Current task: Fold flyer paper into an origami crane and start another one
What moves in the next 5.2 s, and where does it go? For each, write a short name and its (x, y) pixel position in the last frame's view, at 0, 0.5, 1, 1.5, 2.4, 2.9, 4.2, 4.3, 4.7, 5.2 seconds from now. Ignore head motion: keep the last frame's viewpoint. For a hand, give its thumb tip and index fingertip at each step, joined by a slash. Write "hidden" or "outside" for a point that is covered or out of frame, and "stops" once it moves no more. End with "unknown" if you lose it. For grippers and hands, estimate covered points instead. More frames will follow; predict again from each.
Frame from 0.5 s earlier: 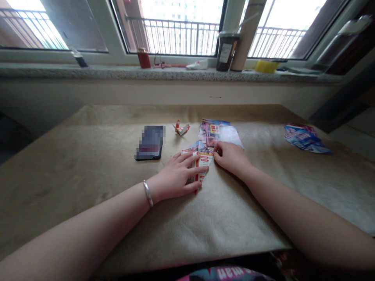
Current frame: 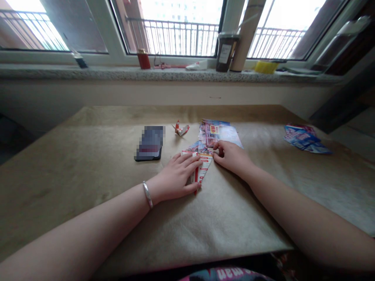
partly folded flyer sheet: (199, 165) (198, 162) (198, 156) (198, 156) (198, 157) (196, 157) (194, 158) (194, 158) (194, 159) (194, 162)
left hand: (201, 185)/(203, 163) (195, 185)/(203, 170) (190, 170)/(199, 168) (196, 171)/(201, 169) (189, 170)/(189, 169) (181, 170)/(180, 172) (161, 168)/(162, 175) (166, 168)/(165, 173) (185, 170)/(191, 160) (188, 178)/(194, 169)
right hand: (214, 154)/(215, 152) (211, 165)/(207, 166) (208, 167)/(204, 170) (207, 166)/(206, 170) (207, 167)/(205, 168) (208, 167)/(205, 169) (207, 167)/(204, 170) (207, 167)/(204, 170) (209, 166)/(202, 169) (209, 159)/(205, 159)

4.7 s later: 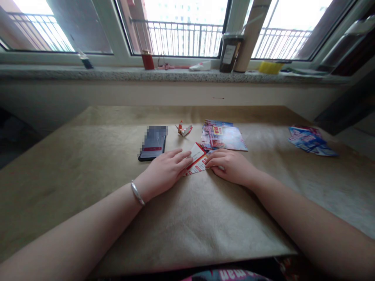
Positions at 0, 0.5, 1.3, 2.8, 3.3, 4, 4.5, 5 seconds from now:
partly folded flyer sheet: (197, 160) (198, 162) (198, 163) (199, 168) (198, 166) (199, 156) stops
left hand: (189, 171)/(195, 161) (192, 179)/(198, 169) (193, 192)/(197, 160) (184, 169)/(192, 165) (182, 172)/(187, 166) (182, 163)/(190, 150) (180, 165)/(188, 165) (180, 170)/(190, 152)
right hand: (213, 167)/(206, 170) (213, 160)/(209, 160) (206, 168)/(205, 152) (215, 176)/(207, 165) (214, 178)/(209, 171) (215, 164)/(210, 156) (220, 163)/(211, 157) (216, 165)/(211, 153)

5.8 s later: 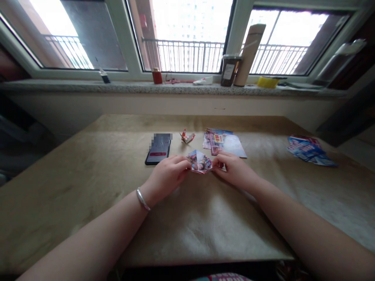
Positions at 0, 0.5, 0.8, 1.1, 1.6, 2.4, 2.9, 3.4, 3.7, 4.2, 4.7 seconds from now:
partly folded flyer sheet: (200, 162) (198, 171) (198, 174) (197, 170) (194, 167) (194, 164) stops
left hand: (185, 170)/(190, 172) (185, 177)/(189, 181) (187, 179)/(189, 184) (186, 177)/(189, 181) (189, 183)/(195, 174) (192, 174)/(189, 180) (188, 172)/(187, 173) (188, 172)/(187, 171) (187, 170)/(188, 170) (188, 176)/(191, 175) (189, 177)/(190, 175)
right hand: (216, 169)/(215, 170) (214, 180)/(211, 182) (216, 183)/(213, 185) (213, 178)/(209, 181) (209, 180)/(204, 179) (209, 179)/(205, 181) (210, 174)/(202, 169) (208, 175)/(203, 175) stops

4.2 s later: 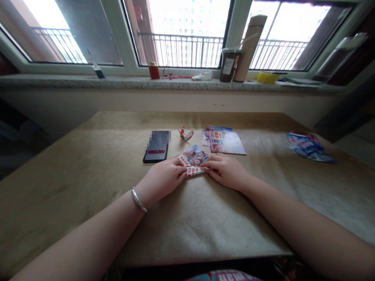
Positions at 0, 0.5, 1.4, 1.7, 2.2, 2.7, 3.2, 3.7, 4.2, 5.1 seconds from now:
left hand: (187, 173)/(190, 173) (188, 174)/(189, 173) (189, 174)/(191, 171) (190, 174)/(192, 171) (190, 174)/(191, 172) (191, 176)/(196, 169) (195, 182)/(197, 169) (196, 185)/(198, 169) (197, 187)/(201, 170) (196, 188)/(203, 171)
right hand: (207, 170)/(201, 168) (206, 171)/(202, 171) (208, 170)/(206, 170) (209, 171)/(208, 172) (210, 170)/(208, 172) (210, 170)/(210, 174) (213, 169)/(209, 171) (213, 169)/(209, 171) (220, 167)/(213, 168) (210, 172)/(204, 175)

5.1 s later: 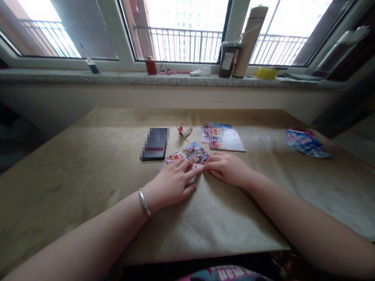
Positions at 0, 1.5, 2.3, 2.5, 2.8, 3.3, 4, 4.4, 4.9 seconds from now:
left hand: (196, 186)/(204, 168) (197, 187)/(202, 173) (197, 187)/(202, 173) (197, 187)/(202, 173) (197, 186)/(202, 173) (198, 183)/(202, 172) (200, 182)/(203, 171) (200, 178)/(201, 174) (199, 173)/(198, 173)
right hand: (210, 169)/(204, 172) (216, 169)/(213, 172) (227, 166)/(225, 171) (229, 166)/(226, 170) (231, 165)/(228, 168) (215, 170)/(210, 172) (209, 172)/(205, 174) stops

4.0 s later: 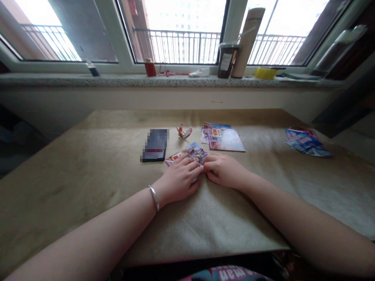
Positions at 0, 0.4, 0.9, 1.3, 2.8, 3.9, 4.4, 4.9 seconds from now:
left hand: (200, 182)/(203, 172) (200, 179)/(200, 174) (199, 174)/(198, 173) (198, 173)/(195, 174) unknown
right hand: (208, 172)/(204, 175) (208, 172)/(204, 175) (208, 172)/(204, 175) (208, 172)/(205, 175) (209, 172)/(204, 174) (211, 172)/(205, 173) (222, 168)/(216, 173) (229, 165)/(226, 171)

